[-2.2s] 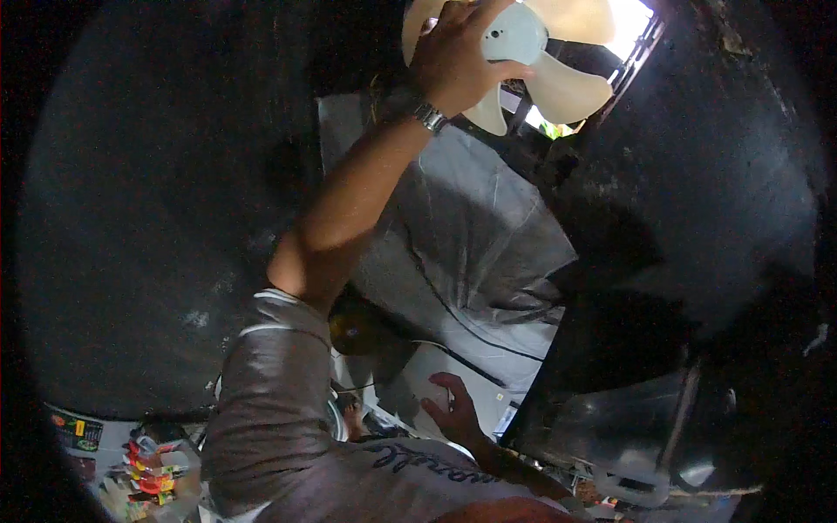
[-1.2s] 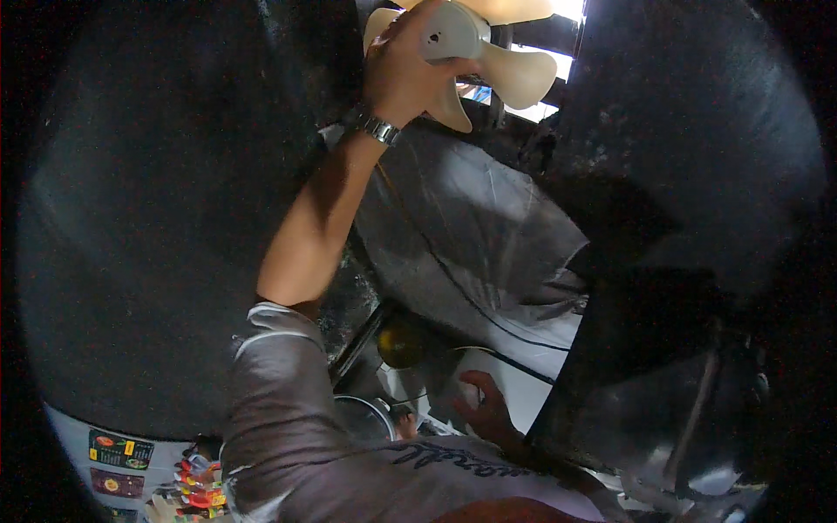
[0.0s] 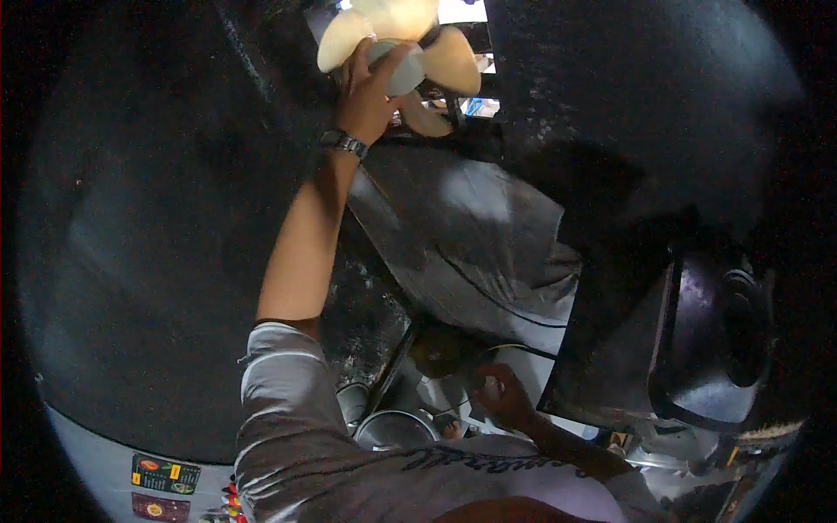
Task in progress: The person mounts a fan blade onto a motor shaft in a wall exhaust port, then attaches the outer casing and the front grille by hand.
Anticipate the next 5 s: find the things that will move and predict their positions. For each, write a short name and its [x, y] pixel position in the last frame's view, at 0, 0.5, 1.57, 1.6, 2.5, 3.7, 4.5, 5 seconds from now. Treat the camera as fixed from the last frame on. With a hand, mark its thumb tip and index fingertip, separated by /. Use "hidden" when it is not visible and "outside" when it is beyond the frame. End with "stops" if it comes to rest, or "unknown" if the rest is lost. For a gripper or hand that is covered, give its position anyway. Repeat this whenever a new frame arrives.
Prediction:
round white fan hub cap: [492, 388] hidden [510, 383] [507, 383] [509, 392] [498, 390] [494, 387] [491, 384]
left hand: [404, 91]/[413, 45] [422, 65]/[363, 52] [422, 87]/[398, 35] [421, 89]/[398, 35] [416, 92]/[399, 37] [418, 93]/[399, 37] [413, 91]/[390, 40] [416, 87]/[384, 36]

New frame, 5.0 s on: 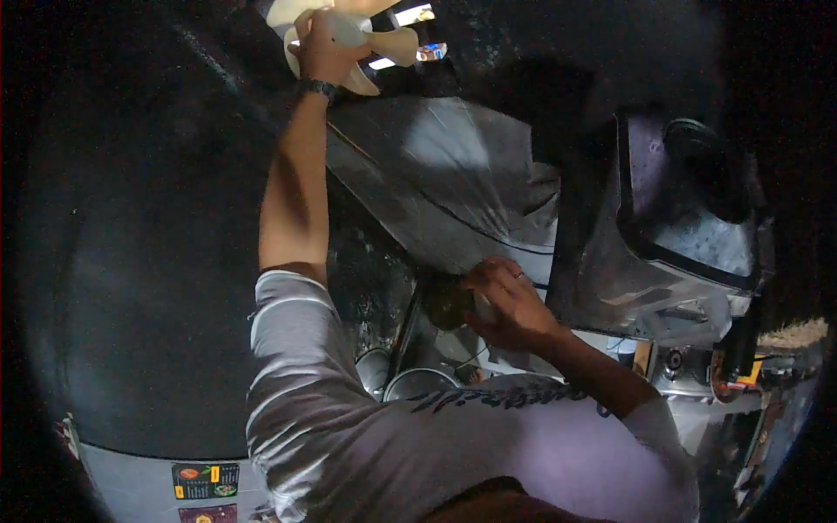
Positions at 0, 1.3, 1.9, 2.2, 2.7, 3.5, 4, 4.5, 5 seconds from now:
round white fan hub cap: [484, 305] [479, 298] [402, 133] [384, 56] outside [333, 7] [336, 10] [366, 96] [415, 230]
right hand: [473, 314]/[467, 285] [464, 307]/[471, 282] [373, 140]/[389, 115] [363, 66]/[370, 43] [344, 1]/outside [354, 22]/[325, 14] [345, 23]/[326, 15] unknown

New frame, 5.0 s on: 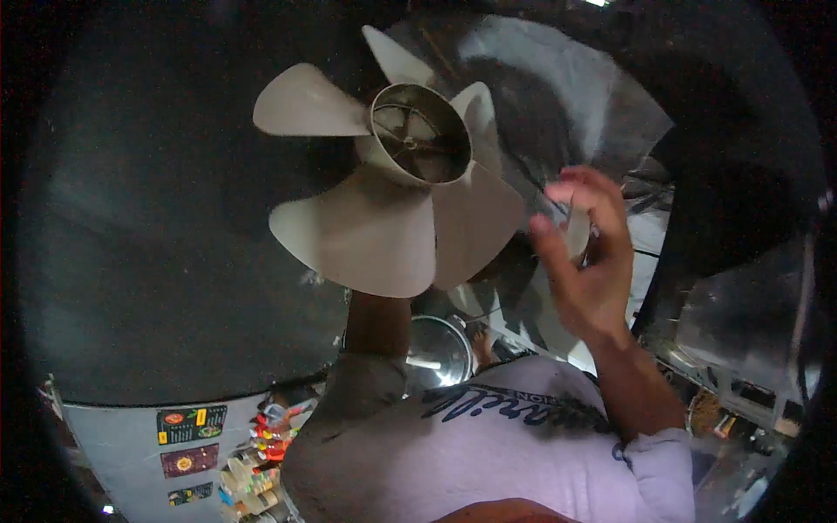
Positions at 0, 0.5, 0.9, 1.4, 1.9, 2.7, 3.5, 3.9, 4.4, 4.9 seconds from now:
cream five-blade fan propeller: hidden hidden hidden outside outside outside [387, 2] [372, 13] [373, 14] outside
round white fan hub cap: [578, 229] [598, 307] [593, 317] [587, 309] [583, 306] [576, 304] outside outside outside [614, 33]
right hand: [544, 223]/[563, 194] [571, 316]/[586, 289] [572, 320]/[583, 293] [566, 314]/[579, 286] [561, 309]/[573, 281] [558, 299]/[569, 277] outside outside outside [577, 20]/outside

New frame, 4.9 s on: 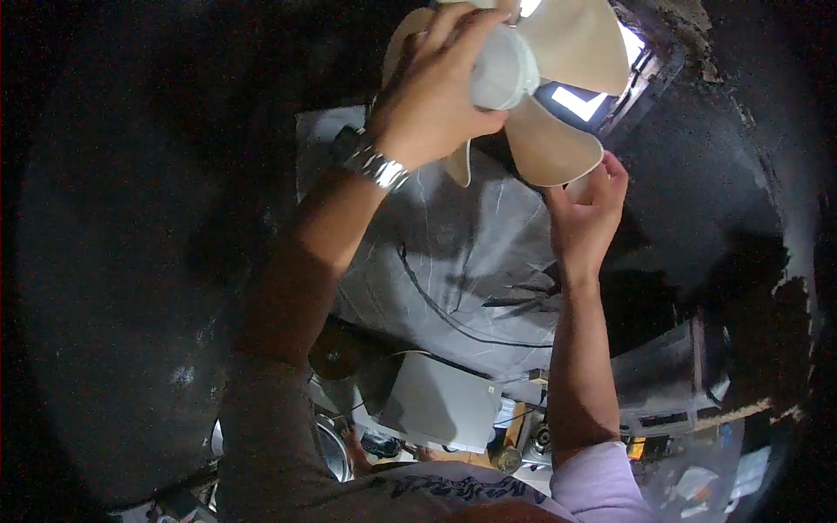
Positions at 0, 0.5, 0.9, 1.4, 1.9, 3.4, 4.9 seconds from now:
cream five-blade fan propeller: [500, 68] [552, 77] [554, 75] [565, 78] [564, 152] [567, 154] [553, 111]
round white fan hub cap: [577, 188] [600, 209] [619, 197] [616, 211] [624, 244] [612, 282] [601, 248]
left hand: [502, 107]/[513, 17] [541, 109]/[557, 24] [534, 111]/[542, 20] [534, 136]/[531, 84] [454, 205]/[459, 178] [511, 172]/[531, 145] [513, 94]/[515, 83]
right hand: [549, 170]/[579, 148] [599, 165]/[603, 162] [630, 144]/[626, 145] [643, 161]/[632, 158] [668, 211]/[659, 199] [665, 262]/[653, 238] [645, 226]/[634, 209]

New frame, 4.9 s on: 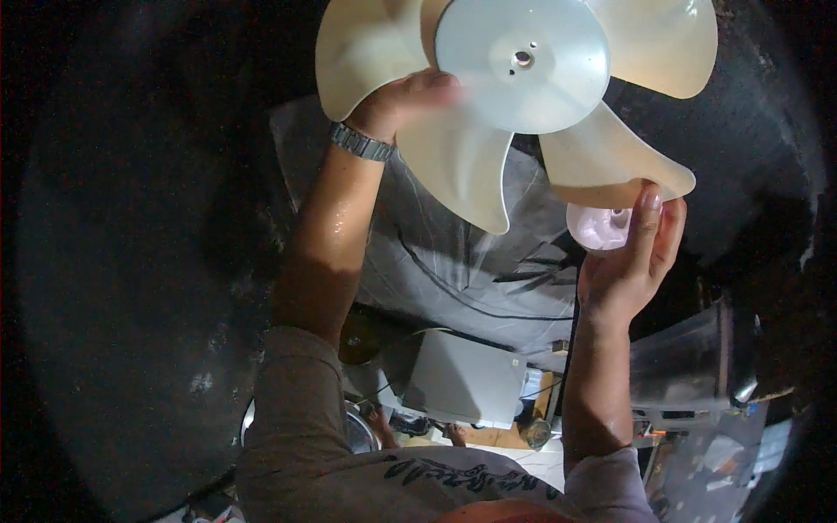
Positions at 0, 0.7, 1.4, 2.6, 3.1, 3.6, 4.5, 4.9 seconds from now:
cream five-blade fan propeller: [522, 58] [511, 11] [480, 7] [474, 3] [445, 2] [437, 0] [443, 1] outside
round white fan hub cap: [603, 222] [600, 159] [583, 145] [585, 162] hidden hidden hidden hidden
left hand: [465, 45]/[478, 35] [484, 36]/[487, 31] [465, 28]/[463, 35] [465, 26]/[458, 33] [468, 26]/[458, 24] [462, 21]/[459, 26] [465, 18]/[458, 33] [473, 15]/[458, 38]
right hand: [656, 192]/[642, 171] [645, 118]/[638, 106] [608, 93]/[607, 88] [590, 93]/[600, 94] [521, 32]/outside [519, 22]/outside [507, 22]/outside [504, 21]/outside

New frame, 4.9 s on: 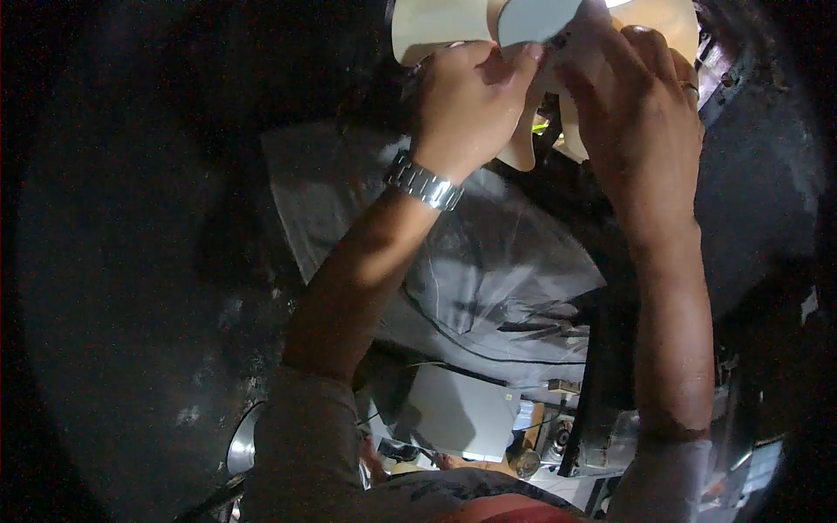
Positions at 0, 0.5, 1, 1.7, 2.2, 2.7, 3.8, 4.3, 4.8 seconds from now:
cream five-blade fan propeller: [552, 37] [555, 39] [567, 30] [608, 74] [615, 92] stops
round white fan hub cap: hidden hidden hidden [651, 164] [582, 257] [559, 247] [562, 194] [501, 65] [455, 40]
left hand: [533, 52]/[506, 75] [530, 58]/[506, 76] [530, 52]/[504, 72] [528, 91]/[514, 8] [499, 115]/[484, 40] [564, 276]/[545, 192] [543, 234]/[562, 136] [518, 128]/[493, 15] [468, 100]/outside
right hand: [573, 67]/[589, 18] [580, 72]/[595, 26] [587, 72]/[590, 14] [637, 151]/[663, 124] [568, 244]/[593, 216] [592, 248]/[575, 221] [569, 228]/[574, 190] [556, 408]/[590, 375] [536, 468]/[564, 448]

